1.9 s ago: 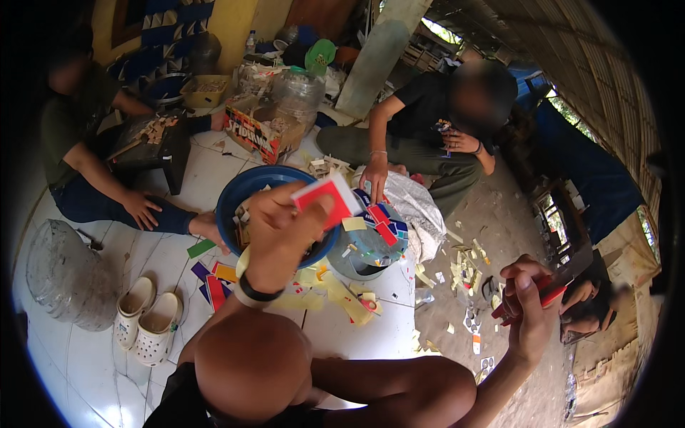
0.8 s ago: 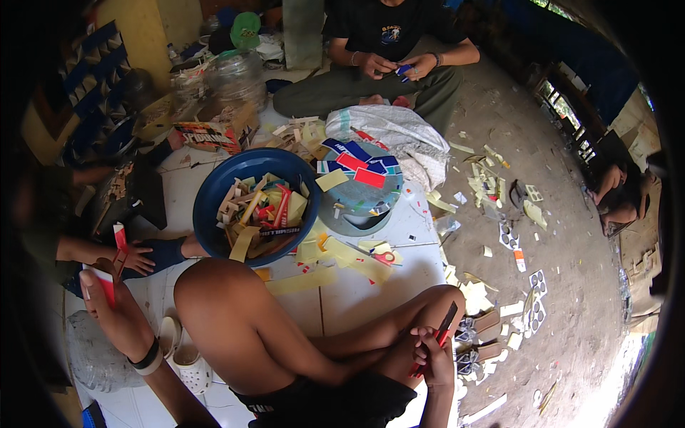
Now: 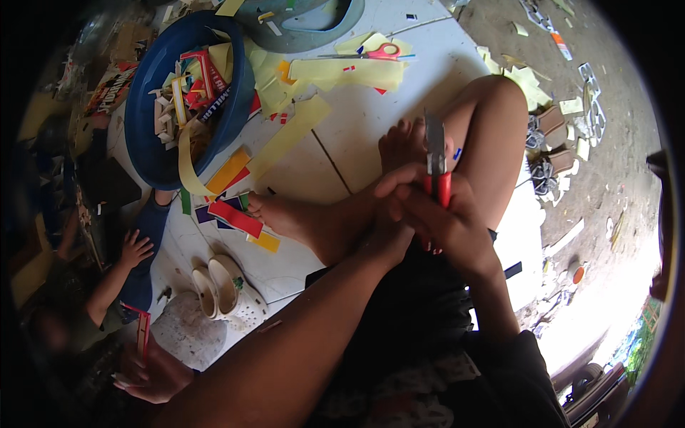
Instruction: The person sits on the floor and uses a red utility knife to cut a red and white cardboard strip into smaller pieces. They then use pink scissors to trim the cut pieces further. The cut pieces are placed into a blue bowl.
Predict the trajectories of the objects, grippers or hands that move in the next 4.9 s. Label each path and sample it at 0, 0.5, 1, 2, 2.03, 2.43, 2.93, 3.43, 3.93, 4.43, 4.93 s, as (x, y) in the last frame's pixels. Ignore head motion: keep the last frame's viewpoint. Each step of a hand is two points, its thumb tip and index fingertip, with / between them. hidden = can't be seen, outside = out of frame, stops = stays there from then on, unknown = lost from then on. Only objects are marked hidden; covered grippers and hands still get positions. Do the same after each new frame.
red utility knife: (438, 180) (407, 219) (408, 227) (452, 136) (459, 122) (473, 70) (378, 245) (373, 248) (425, 92) (367, 248) (379, 238)
red and white BISMILLAH cardboard strip: (142, 334) (137, 252) (164, 240) (211, 260) (210, 259) (198, 250) (200, 251) (199, 250) (188, 259) (125, 296) (149, 299)
small red and white sticker scrap: (270, 325) (270, 325) (270, 325) (270, 325) (270, 325) (270, 325) (270, 325) (334, 326) hidden hidden hidden
left hand: (114, 399)/(135, 398) (83, 296)/(105, 309) (98, 330)/(103, 339) (135, 385)/(172, 407) (135, 388)/(173, 407) (132, 357)/(182, 399) (135, 362)/(175, 395) (117, 360)/(157, 383) (112, 364)/(97, 317) (82, 330)/(93, 319) (112, 332)/(115, 325)
right hand: (403, 195)/(384, 195) (408, 224)/(392, 214) (402, 241)/(387, 233) (426, 200)/(428, 171) (434, 177)/(432, 147) (425, 72)/(428, 54) (353, 313)/(333, 291) (342, 309)/(325, 290) (391, 104)/(378, 87) (379, 264)/(343, 243) (390, 254)/(363, 232)

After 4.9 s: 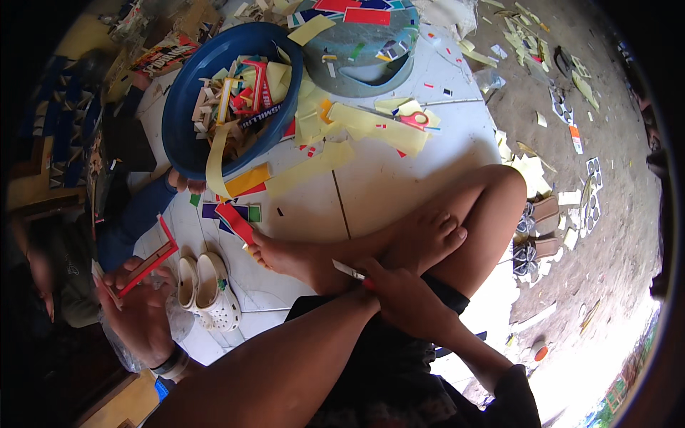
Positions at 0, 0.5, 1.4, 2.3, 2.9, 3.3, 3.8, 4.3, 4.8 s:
red utility knife: (366, 281) (365, 273) (375, 226) (410, 247) (381, 237) (388, 233) (389, 230) (416, 220) (431, 250)
red and white BISMILLAH cardboard strip: (146, 270) (105, 291) (284, 249) (345, 258) (323, 251) (332, 238) (348, 226) (361, 238) (357, 253)
left hand: (98, 285)/(105, 279) (86, 323)/(83, 312) (269, 232)/(282, 253) (264, 214)/(280, 278) (274, 252)/(297, 257) (294, 225)/(308, 240) (288, 231)/(327, 221) (331, 289)/(354, 265) (349, 284)/(345, 259)
right hand: (372, 298)/(354, 273) (340, 280)/(325, 263) (349, 233)/(345, 233) (377, 243)/(366, 237) (370, 232)/(355, 237) (378, 231)/(366, 231) (379, 233)/(375, 237) (396, 215)/(387, 196) (388, 274)/(381, 240)

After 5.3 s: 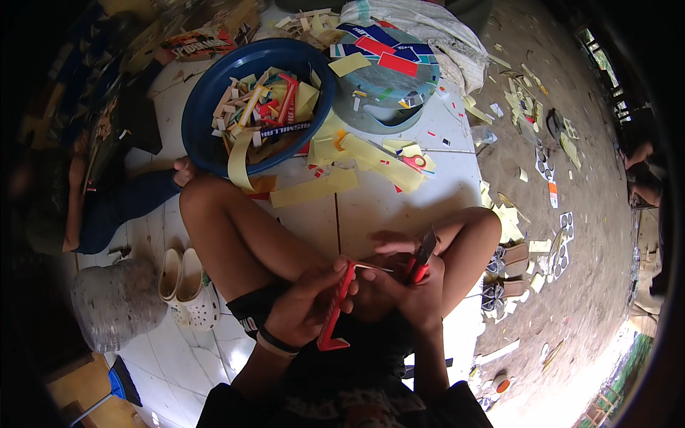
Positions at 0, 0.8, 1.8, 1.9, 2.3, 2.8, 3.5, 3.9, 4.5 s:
red utility knife: (420, 265) (410, 271) (392, 290) (387, 287) (436, 232) (390, 266) (385, 255) (382, 256) (399, 283)
red and white BISMILLAH cardboard strip: (337, 304) (305, 256) (300, 314) (301, 312) (279, 280) (279, 297) (287, 312) (282, 311) (284, 316)
left hand: (330, 256)/(350, 274) (339, 246)/(338, 233) (324, 274)/(324, 261) (322, 273)/(324, 261) (320, 271)/(318, 261) (327, 282)/(322, 270) (335, 283)/(318, 276) (333, 276)/(313, 276) (333, 277)/(308, 282)
right hand: (365, 274)/(379, 247) (367, 261)/(387, 237) (401, 310)/(406, 283) (399, 310)/(404, 283) (429, 245)/(439, 215) (354, 278)/(352, 280) (355, 269)/(346, 276) (349, 272)/(340, 277) (352, 291)/(356, 289)

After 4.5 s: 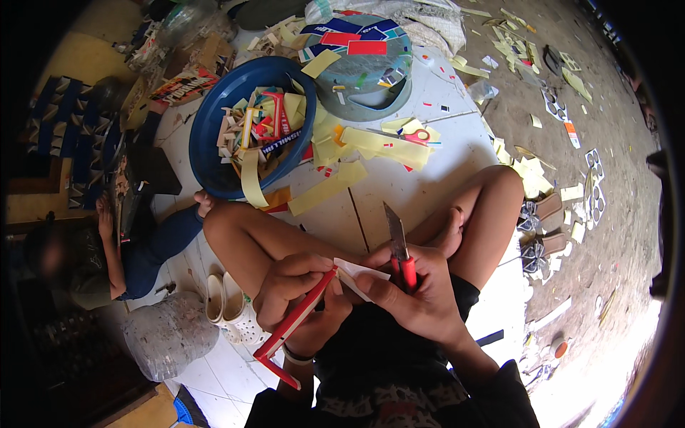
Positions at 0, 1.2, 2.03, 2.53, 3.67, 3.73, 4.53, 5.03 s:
red utility knife: (405, 263) (415, 259) (422, 274) (427, 299) (460, 274) (461, 272) (454, 250) (437, 247)
red and white BISMILLAH cardboard strip: (298, 314) (297, 312) (309, 306) (313, 280) (349, 306) (350, 307) (410, 310) (451, 284)
left hand: (340, 269)/(314, 279) (338, 272)/(318, 276) (344, 265)/(324, 262) (366, 252)/(334, 245) (385, 265)/(350, 252) (390, 273)/(351, 253) (392, 302)/(346, 231) (410, 297)/(353, 230)
right hand: (357, 280)/(363, 277) (357, 269)/(363, 268) (362, 281)/(370, 262) (370, 267)/(392, 267) (389, 262)/(406, 255) (390, 261)/(405, 256) (395, 259)/(400, 260) (404, 280)/(393, 252)

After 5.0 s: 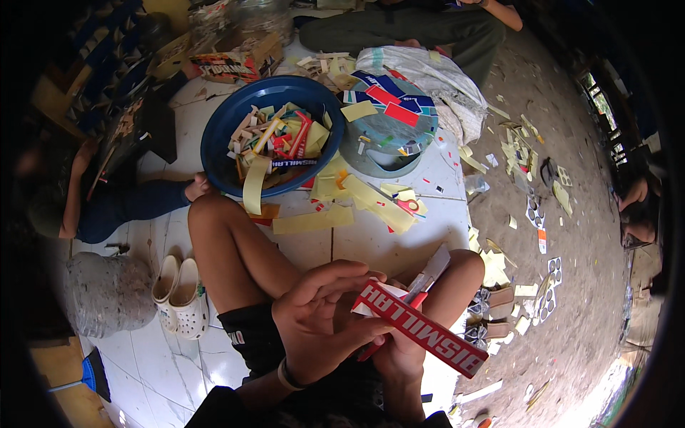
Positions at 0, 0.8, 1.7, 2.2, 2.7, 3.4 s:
red utility knife: (413, 297) (401, 298) (422, 310) (421, 321) (403, 324) (346, 345)
red and white BISMILLAH cardboard strip: (420, 327) (419, 332) (401, 372) (346, 367) (306, 361) (323, 371)
left hand: (386, 330)/(357, 262) (383, 334)/(373, 282) (381, 347)/(368, 304) (348, 346)/(340, 307) (337, 317)/(309, 287) (330, 319)/(305, 302)
right hand: (381, 316)/(373, 293) (392, 316)/(378, 284) (373, 326)/(374, 319) (356, 322)/(371, 315) (336, 318)/(353, 295) (322, 348)/(338, 325)

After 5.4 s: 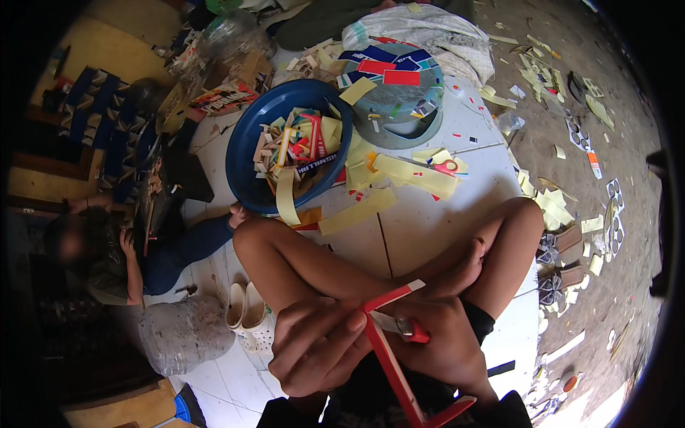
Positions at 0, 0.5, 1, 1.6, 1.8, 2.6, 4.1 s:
red utility knife: (409, 330) (463, 277) (489, 290) (489, 309) (480, 299) (449, 275) (439, 282)
red and white BISMILLAH cardboard strip: (392, 366) (363, 361) (409, 351) (392, 356) (371, 340) (333, 285) (365, 224)
left hand: (383, 315)/(358, 312) (391, 311)/(369, 290) (417, 309)/(401, 284) (410, 317)/(405, 291) (406, 322)/(391, 288) (375, 323)/(358, 297) (384, 285)/(349, 243)
right hand: (383, 338)/(391, 317) (402, 321)/(397, 274) (427, 301)/(423, 283) (429, 323)/(427, 293) (420, 318)/(416, 291) (396, 306)/(391, 295) (403, 278)/(399, 266)

